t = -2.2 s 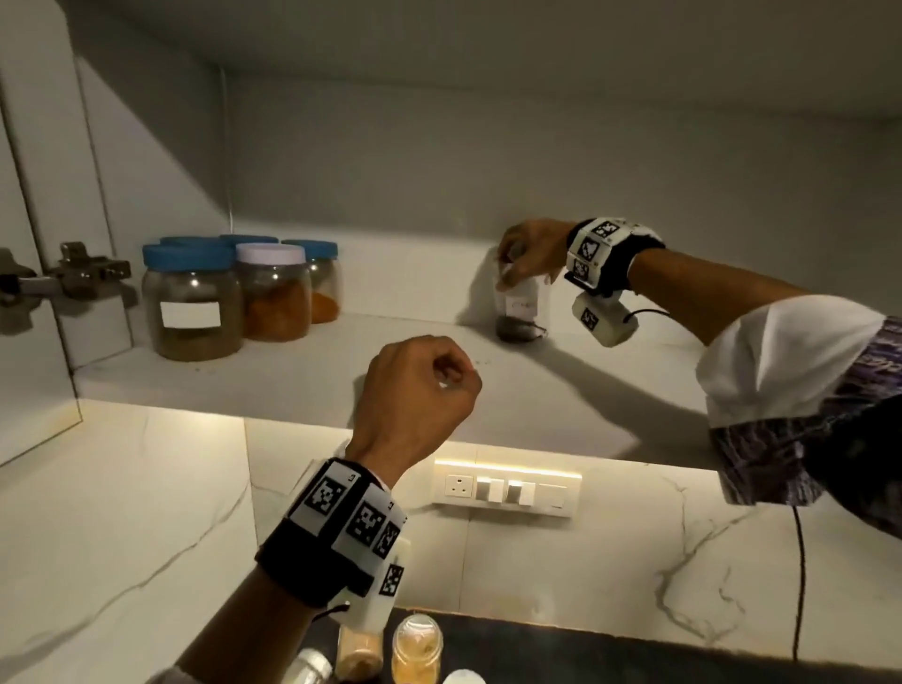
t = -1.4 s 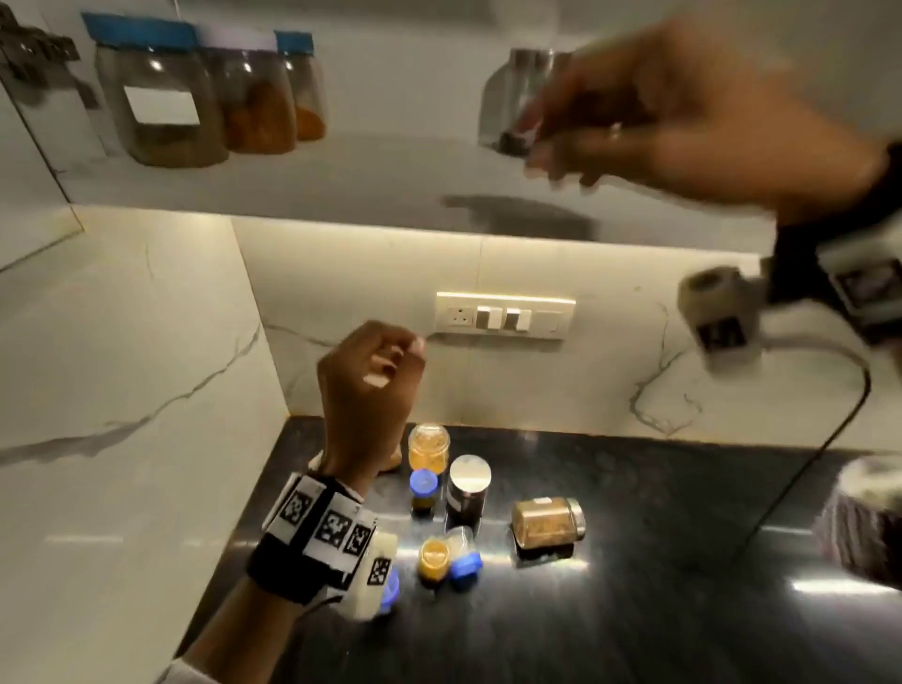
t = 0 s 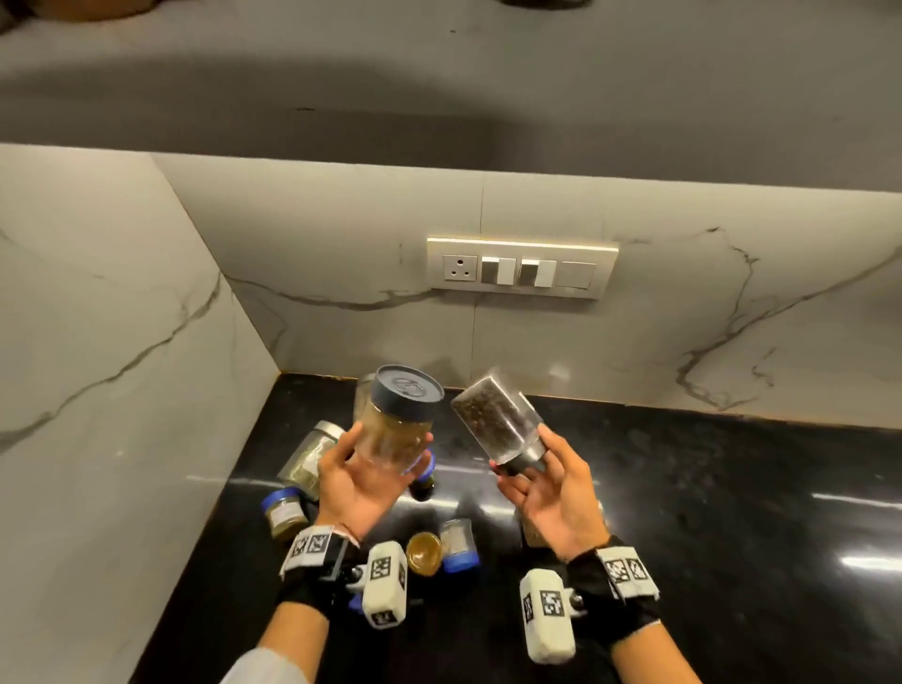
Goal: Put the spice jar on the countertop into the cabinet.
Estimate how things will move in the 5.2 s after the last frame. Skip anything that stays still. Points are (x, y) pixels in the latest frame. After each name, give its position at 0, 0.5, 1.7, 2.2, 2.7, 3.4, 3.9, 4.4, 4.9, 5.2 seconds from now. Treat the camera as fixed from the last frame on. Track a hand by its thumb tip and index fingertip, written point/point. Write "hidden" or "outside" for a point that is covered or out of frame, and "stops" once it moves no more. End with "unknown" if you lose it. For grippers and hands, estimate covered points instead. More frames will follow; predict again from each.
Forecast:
steel-lidded glass jar of cloves: (547, 3) (547, 3) (547, 3) (547, 3) (547, 3) outside outside outside outside outside
steel-lidded glass jar of black pepper: (499, 422) (475, 464) outside outside outside outside outside outside outside outside
wide jar with dark grey lid: (396, 417) (391, 499) outside outside outside outside stops
left hand: (365, 427)/(396, 415) (410, 571)/(403, 488) outside outside outside outside outside outside outside outside
right hand: (538, 433)/(511, 433) (500, 506)/(476, 484) unknown

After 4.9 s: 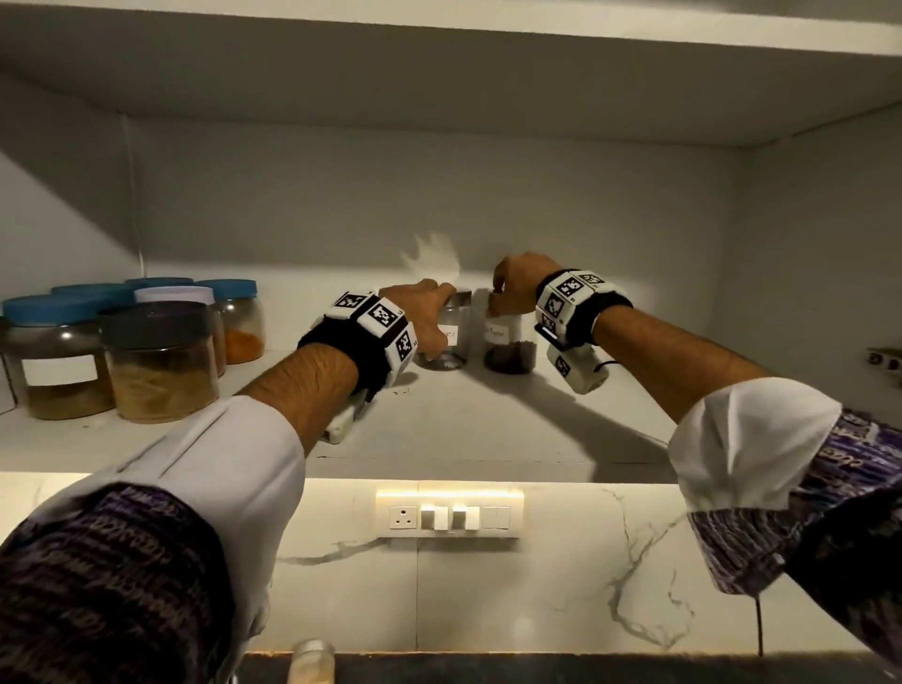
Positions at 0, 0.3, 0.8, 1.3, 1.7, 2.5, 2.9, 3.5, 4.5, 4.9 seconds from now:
steel-lidded glass jar of black pepper: (510, 334) (499, 333) (490, 337) stops
steel-lidded glass jar of cinnamon sticks: (311, 663) (311, 663) (311, 663) (311, 663) (311, 663) outside outside outside (398, 391) (412, 403)
steel-lidded glass jar of ground cinnamon: hidden hidden outside outside outside outside outside (438, 683) (530, 402) (526, 406)
left hand: (432, 354)/(445, 301) (432, 355)/(447, 299) (484, 347)/(470, 275) outside outside (346, 641)/(298, 645) (346, 654)/(317, 640) outside/(332, 634) (372, 354)/(445, 339) (470, 346)/(467, 314)
right hand: (489, 312)/(502, 295) (499, 312)/(488, 290) (479, 312)/(482, 287) outside outside outside outside outside/(494, 578) (539, 367)/(524, 318) (530, 362)/(507, 324)

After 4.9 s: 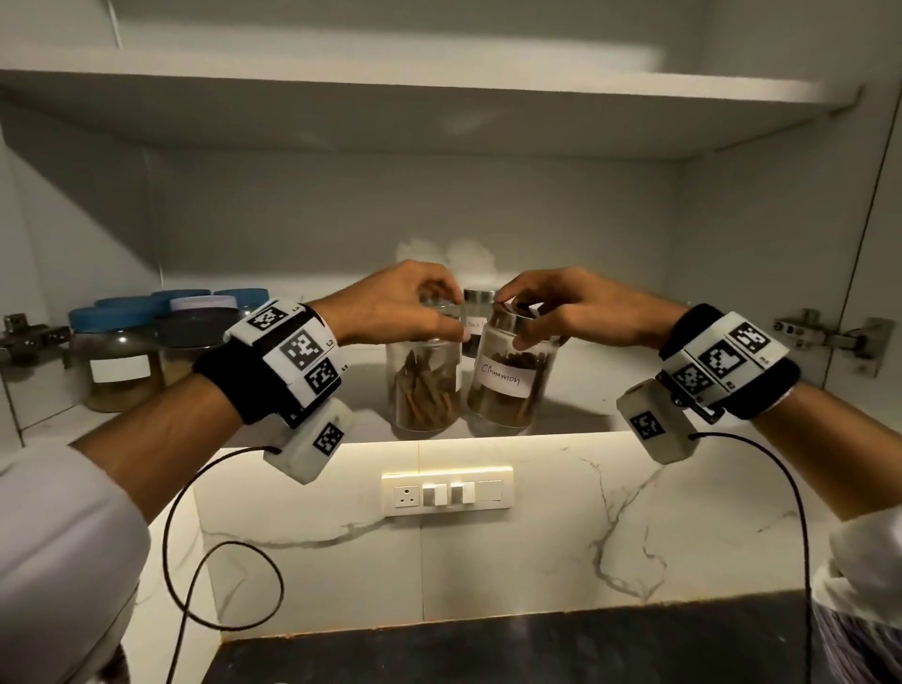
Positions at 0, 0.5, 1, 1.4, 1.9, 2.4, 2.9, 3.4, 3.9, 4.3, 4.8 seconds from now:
steel-lidded glass jar of cinnamon sticks: (424, 374) (393, 371) (427, 340) (441, 334) (445, 334) (437, 336) stops
steel-lidded glass jar of ground cinnamon: (512, 368) (513, 368) (501, 341) (492, 335) (497, 334) (500, 342) stops
steel-lidded glass jar of fennel: outside outside outside outside outside outside outside outside outside (352, 631) (406, 528)
left hand: (467, 327)/(462, 304) (412, 356)/(436, 315) (450, 334)/(435, 301) (458, 330)/(443, 296) (450, 329)/(447, 296) (452, 324)/(455, 287) (347, 644)/(331, 662) outside outside (356, 651)/(338, 623) (443, 610)/(368, 497)
right hand: (513, 334)/(494, 310) (505, 342)/(483, 307) (496, 333)/(478, 297) (492, 327)/(472, 296) (502, 323)/(478, 297) (466, 346)/(458, 311) outside/(388, 674) outside outside (367, 584)/(376, 566) (400, 483)/(414, 443)

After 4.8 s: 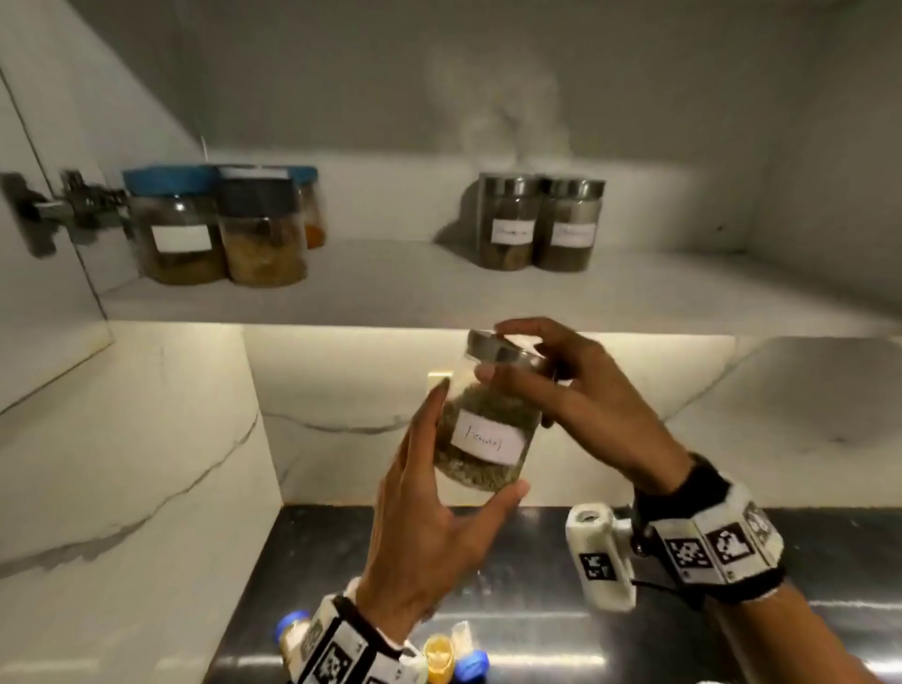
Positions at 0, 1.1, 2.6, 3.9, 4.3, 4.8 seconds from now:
steel-lidded glass jar of fennel: (489, 412) (545, 239) hidden (554, 220) stops
small blue-lidded jar of dark spice: (421, 580) (421, 580) (414, 589) (860, 329) (836, 196) (777, 265)
small blue-lidded jar of brown spice: hidden hidden outside (714, 378) (749, 193) (699, 237)
left hand: (524, 489)/(443, 383) (543, 295)/(524, 238) outside/(378, 668) (740, 397)/(733, 326) (750, 201)/(775, 155) (720, 224)/(714, 211)
right hand: (486, 368)/(492, 333) (533, 221)/(541, 180) (419, 602)/(404, 573) (850, 312)/(824, 281) (837, 197)/(802, 194) (736, 263)/(729, 247)

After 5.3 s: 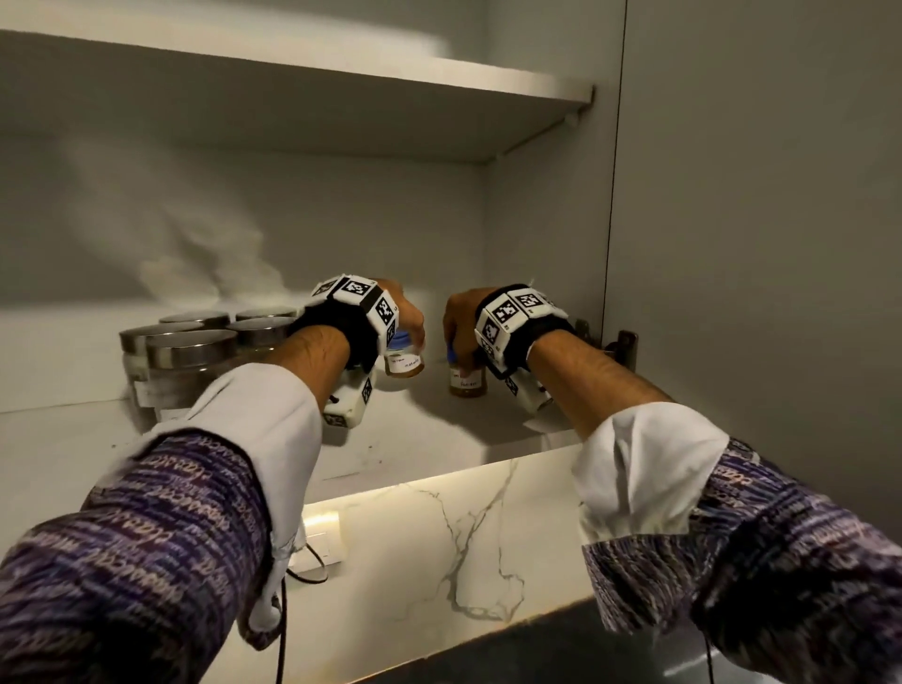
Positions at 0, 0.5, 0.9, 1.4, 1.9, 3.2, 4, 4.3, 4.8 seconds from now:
small blue-lidded jar of dark spice: (467, 372) (468, 355) (474, 354) (480, 350) (469, 350) stops
small blue-lidded jar of brown spice: (403, 354) (435, 353) (449, 353) (452, 352) (438, 352) stops
small blue-lidded jar of yellow powder: hidden hidden hidden hidden hidden outside outside outside (348, 541)
small blue-lidded jar of white powder: hidden hidden hidden hidden hidden outside outside outside (474, 448)
left hand: (437, 344)/(402, 332) (443, 342)/(426, 325) (464, 338)/(451, 328) (459, 330)/(452, 327) (429, 329)/(440, 311) outside outside outside (382, 567)/(346, 495)
right hand: (460, 371)/(459, 347) (465, 345)/(459, 316) (466, 326)/(464, 312) (466, 326)/(471, 317) (449, 295)/(443, 296) outside outside outside (466, 461)/(462, 406)

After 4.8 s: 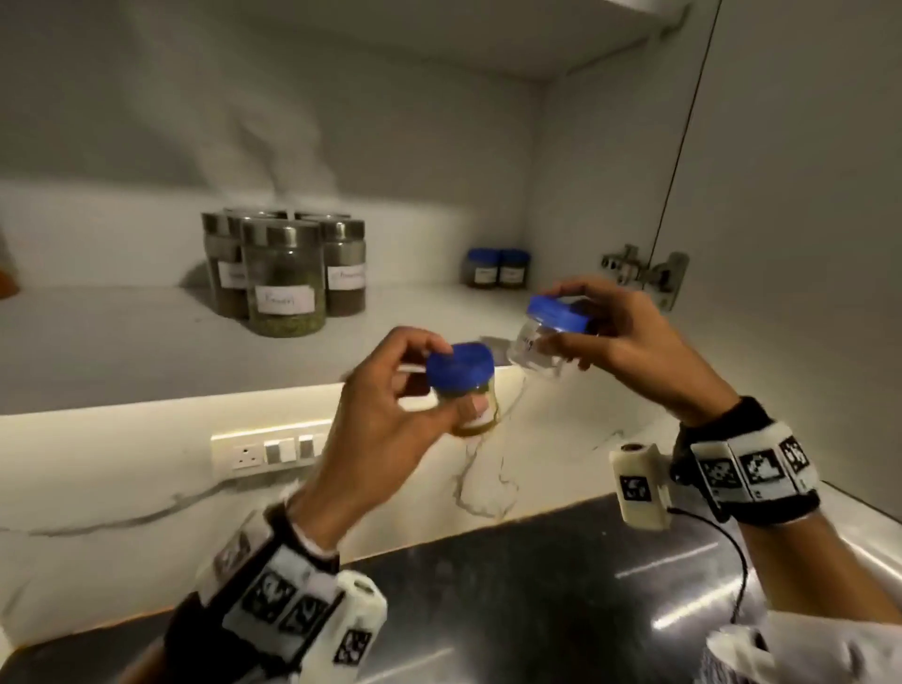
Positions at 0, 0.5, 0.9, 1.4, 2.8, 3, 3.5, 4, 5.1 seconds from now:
small blue-lidded jar of yellow powder: (464, 388) (474, 259) (484, 275) (491, 287) hidden hidden hidden (455, 300) hidden
small blue-lidded jar of white powder: (548, 336) (517, 257) (510, 275) (522, 285) hidden hidden hidden (483, 300) hidden
small blue-lidded jar of tan powder: outside outside outside outside outside outside outside (309, 595) (533, 298)
left hand: (483, 413)/(454, 357) (505, 250)/(478, 235) (498, 270)/(488, 253) (496, 286)/(493, 249) outside outside outside (269, 616)/(276, 568) (488, 311)/(499, 281)
right hand: (542, 345)/(539, 301) (511, 253)/(518, 236) (527, 265)/(524, 242) (527, 258)/(523, 237) outside outside outside (310, 625)/(311, 549) (510, 276)/(531, 265)

